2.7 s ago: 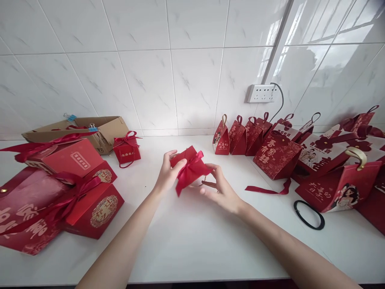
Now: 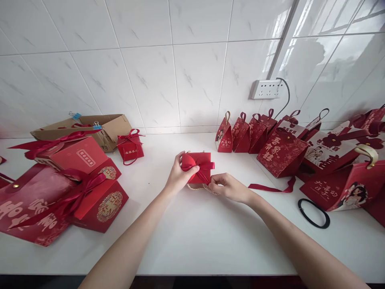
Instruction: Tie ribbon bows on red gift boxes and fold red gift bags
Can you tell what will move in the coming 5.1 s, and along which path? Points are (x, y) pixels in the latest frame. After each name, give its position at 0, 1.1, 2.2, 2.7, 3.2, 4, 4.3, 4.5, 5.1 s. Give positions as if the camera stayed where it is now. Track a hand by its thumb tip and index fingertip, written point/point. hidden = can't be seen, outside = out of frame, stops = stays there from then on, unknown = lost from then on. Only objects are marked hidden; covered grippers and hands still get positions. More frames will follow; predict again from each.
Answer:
left hand: (197, 165)/(186, 152) (199, 165)/(188, 152) (199, 165)/(188, 152) (199, 166)/(188, 153) (199, 166)/(188, 152) (200, 167)/(188, 153) (201, 166)/(189, 154) (206, 170)/(191, 155) (196, 165)/(186, 171)
right hand: (210, 187)/(218, 192) (209, 176)/(218, 190) (207, 183)/(218, 189) (206, 184)/(219, 189) (207, 186)/(221, 191) (210, 189)/(223, 192) (212, 171)/(220, 177) (217, 162)/(218, 170) (217, 162)/(219, 168)

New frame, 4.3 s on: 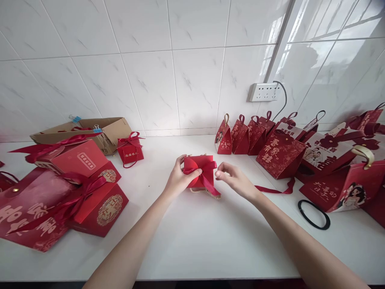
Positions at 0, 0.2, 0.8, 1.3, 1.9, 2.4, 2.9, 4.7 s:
left hand: (200, 168)/(188, 156) (206, 172)/(191, 157) (196, 167)/(186, 173) (193, 163)/(186, 172) (192, 165)/(187, 172) (192, 165)/(186, 173) (193, 165)/(185, 174) (206, 194)/(192, 155)
right hand: (211, 173)/(220, 179) (217, 164)/(218, 172) (216, 164)/(218, 170) (217, 164)/(222, 172) (217, 163)/(224, 173) (212, 193)/(214, 151) (214, 193)/(214, 152) (214, 186)/(216, 152)

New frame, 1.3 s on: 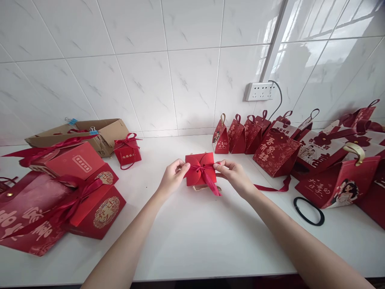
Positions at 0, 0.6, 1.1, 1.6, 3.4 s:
left hand: (190, 163)/(184, 172) (189, 165)/(184, 173) (189, 165)/(183, 174) (190, 165)/(182, 174) (203, 194)/(190, 156)
right hand: (213, 164)/(219, 172) (213, 162)/(221, 173) (209, 193)/(211, 151) (211, 192)/(210, 152) (211, 186)/(212, 151)

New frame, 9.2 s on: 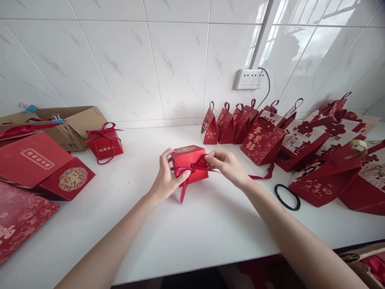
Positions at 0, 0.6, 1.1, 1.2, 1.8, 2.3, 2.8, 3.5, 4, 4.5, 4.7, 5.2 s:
red gift box with bow and round gold emblem: (190, 164) (189, 164) (190, 165) (190, 165) (187, 163) (182, 164) (183, 163) (183, 164) (186, 163) (188, 162) stops
left hand: (189, 171)/(174, 152) (188, 169)/(172, 151) (189, 170)/(174, 152) (188, 170)/(175, 152) (184, 165)/(172, 151) (188, 163)/(168, 148) (187, 161)/(168, 149) (186, 161)/(168, 149) (187, 162)/(170, 149) (179, 168)/(173, 168) (177, 166)/(175, 171) (177, 162)/(174, 166)
right hand: (203, 155)/(208, 165) (205, 162)/(210, 167) (205, 161)/(220, 167) (205, 157)/(221, 165) (207, 151)/(214, 161) (193, 177)/(198, 187) (197, 180)/(197, 190) (201, 190)/(202, 195) (198, 161)/(204, 168) (201, 158)/(205, 166) (201, 160)/(206, 167) (204, 156)/(205, 161)

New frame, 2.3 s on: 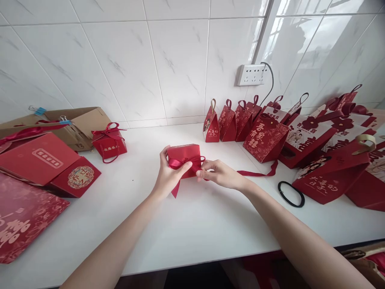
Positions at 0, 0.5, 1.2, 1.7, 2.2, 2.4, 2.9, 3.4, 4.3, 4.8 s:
red gift box with bow and round gold emblem: (184, 161) (185, 161) (185, 162) (188, 161) stops
left hand: (189, 161)/(171, 146) (189, 159)/(170, 147) (188, 159)/(170, 147) (189, 160)/(173, 147) (181, 165)/(176, 166) (180, 164)/(178, 168) (179, 160)/(176, 164) (175, 158)/(174, 162) stops
right hand: (195, 175)/(200, 184) (199, 177)/(199, 187) (203, 187)/(204, 192) (200, 159)/(206, 165) (203, 156)/(207, 164) (203, 158)/(208, 164) (206, 153)/(207, 158) (206, 154)/(209, 158) (208, 149)/(203, 160) (208, 150)/(206, 163)

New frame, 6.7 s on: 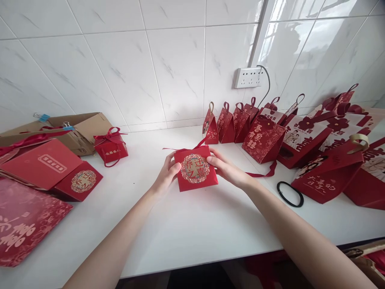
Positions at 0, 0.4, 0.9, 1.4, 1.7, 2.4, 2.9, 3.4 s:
red gift box with bow and round gold emblem: (196, 169) (199, 170) (201, 163) (201, 163) (201, 163) (194, 163) stops
left hand: (182, 161)/(181, 152) (188, 173)/(178, 147) (195, 186)/(182, 148) (196, 186)/(182, 149) (195, 185)/(182, 148) (189, 179)/(179, 147) (189, 176)/(183, 152) (187, 176)/(181, 151)
right hand: (205, 156)/(199, 151) (211, 168)/(201, 148) (218, 175)/(205, 140) (217, 175)/(204, 141) (217, 175)/(204, 142) (215, 172)/(204, 140) (215, 144)/(214, 155) (210, 150)/(214, 160)

